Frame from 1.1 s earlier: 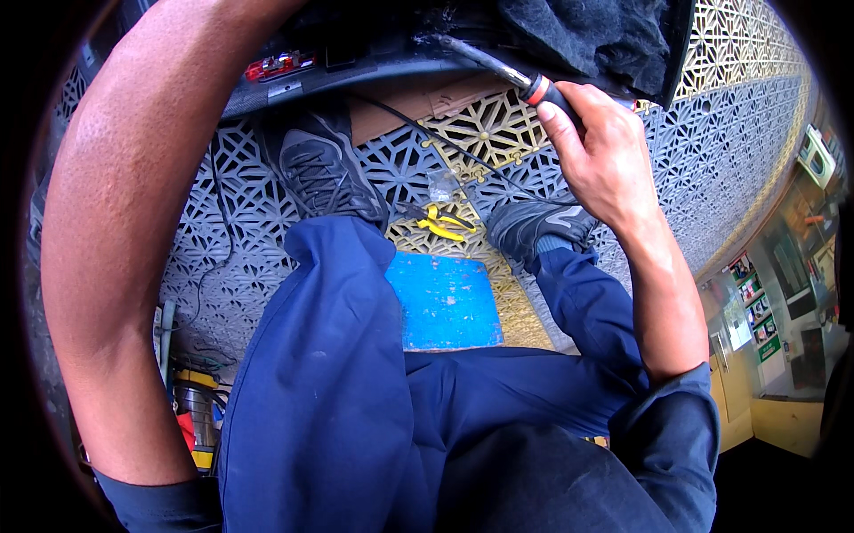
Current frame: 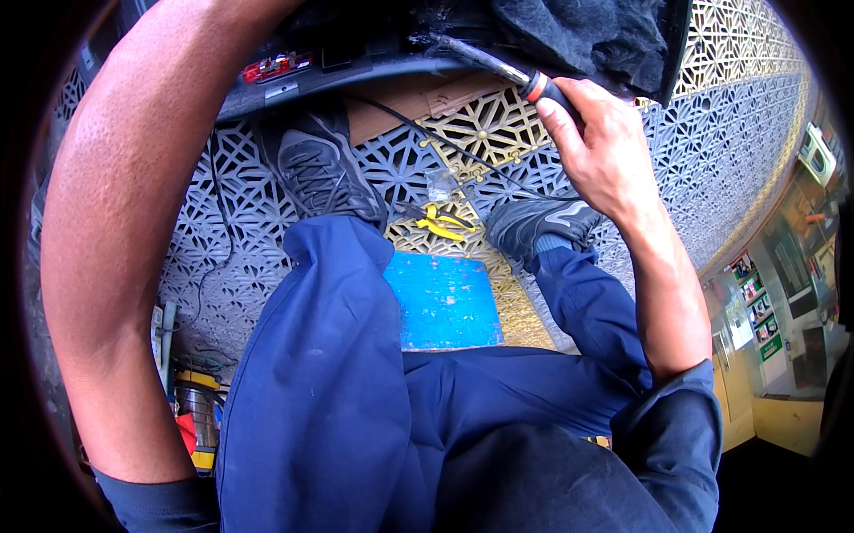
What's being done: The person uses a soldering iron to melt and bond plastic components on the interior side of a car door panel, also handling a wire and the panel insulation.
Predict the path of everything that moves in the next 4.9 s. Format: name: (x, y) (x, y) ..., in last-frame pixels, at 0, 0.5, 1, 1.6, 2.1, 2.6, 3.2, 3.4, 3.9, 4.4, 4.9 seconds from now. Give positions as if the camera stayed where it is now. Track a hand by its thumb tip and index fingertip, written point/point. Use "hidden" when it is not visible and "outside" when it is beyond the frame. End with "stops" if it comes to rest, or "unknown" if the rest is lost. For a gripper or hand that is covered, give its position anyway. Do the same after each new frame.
soldering iron with red and black handle: (544, 92) (541, 93) (545, 92) (548, 90) (545, 92) (539, 91) (533, 114) (525, 124) (519, 110) stops
right hand: (539, 107)/(552, 88) (538, 107)/(549, 87) (543, 106)/(553, 86) (546, 106)/(556, 85) (541, 104)/(552, 85) (535, 107)/(548, 91) (532, 131)/(545, 126) (516, 141)/(536, 140) (526, 124)/(543, 137) (517, 98)/(542, 152) (516, 103)/(532, 148)

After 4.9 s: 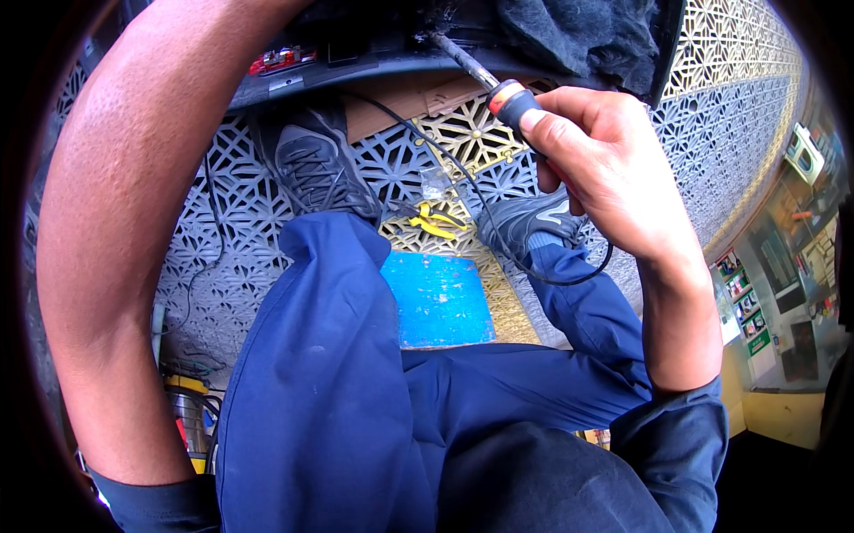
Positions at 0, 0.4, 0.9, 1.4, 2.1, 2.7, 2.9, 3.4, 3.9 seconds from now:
soldering iron with red and black handle: (516, 108) (516, 117) (522, 121) (540, 90) stops
right hand: (520, 103)/(531, 147) (520, 125)/(521, 136) (514, 141)/(528, 121) (541, 109)/(548, 83) (545, 107)/(552, 82) (549, 103)/(557, 77) (552, 104)/(560, 78) (553, 103)/(560, 77) (546, 107)/(553, 79)

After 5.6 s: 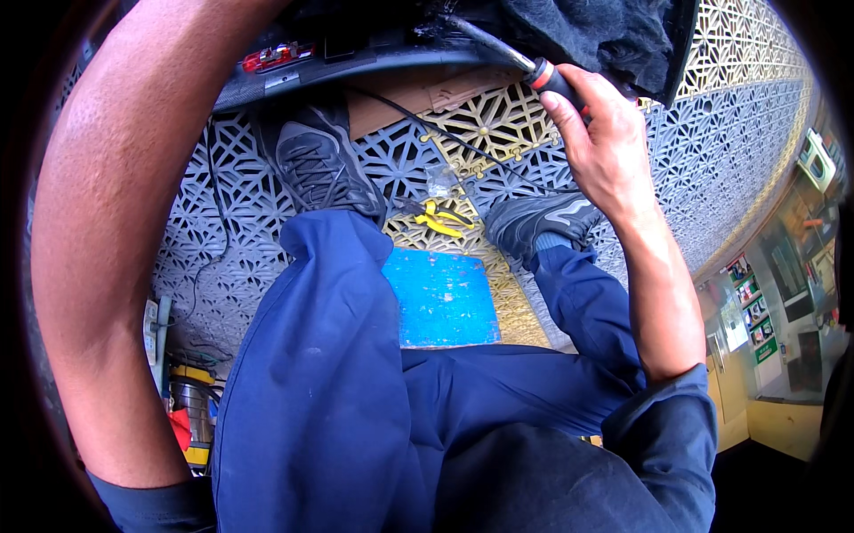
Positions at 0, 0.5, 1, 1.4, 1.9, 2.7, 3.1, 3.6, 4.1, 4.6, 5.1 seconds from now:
soldering iron with red and black handle: (548, 81) (545, 85) (537, 94) (538, 102) (520, 107) (601, 144) (581, 36) (574, 35) (575, 46) (557, 157) (506, 171)
right hand: (547, 98)/(557, 72) (542, 101)/(553, 77) (534, 108)/(548, 85) (531, 116)/(543, 101) (516, 122)/(527, 110) (560, 123)/(542, 136) (533, 22)/(514, 20) (528, 24)/(513, 22) (524, 38)/(508, 32) (513, 161)/(519, 145) (513, 198)/(519, 153)

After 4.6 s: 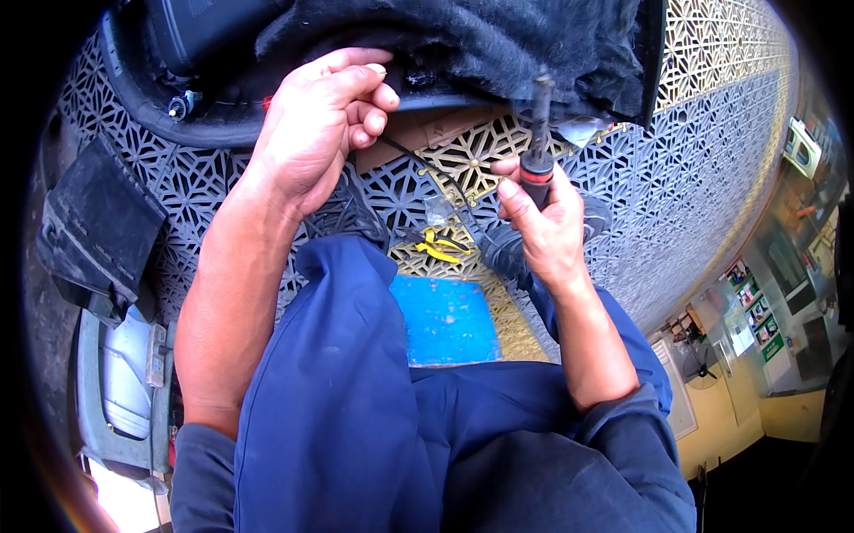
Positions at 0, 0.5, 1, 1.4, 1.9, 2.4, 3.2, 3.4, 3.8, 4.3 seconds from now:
soldering iron with red and black handle: (536, 180) (490, 196) (444, 156) (439, 151) (439, 148) stops
left hand: (375, 67)/(390, 53) (389, 24)/outside (371, 14)/outside stops
right hand: (497, 187)/(503, 173) (498, 219)/(501, 179) (453, 172)/(463, 154) (449, 160)/(462, 152) (452, 156)/(463, 150) (469, 146)/(465, 150) (477, 139)/(462, 146) (479, 140)/(466, 147) stops

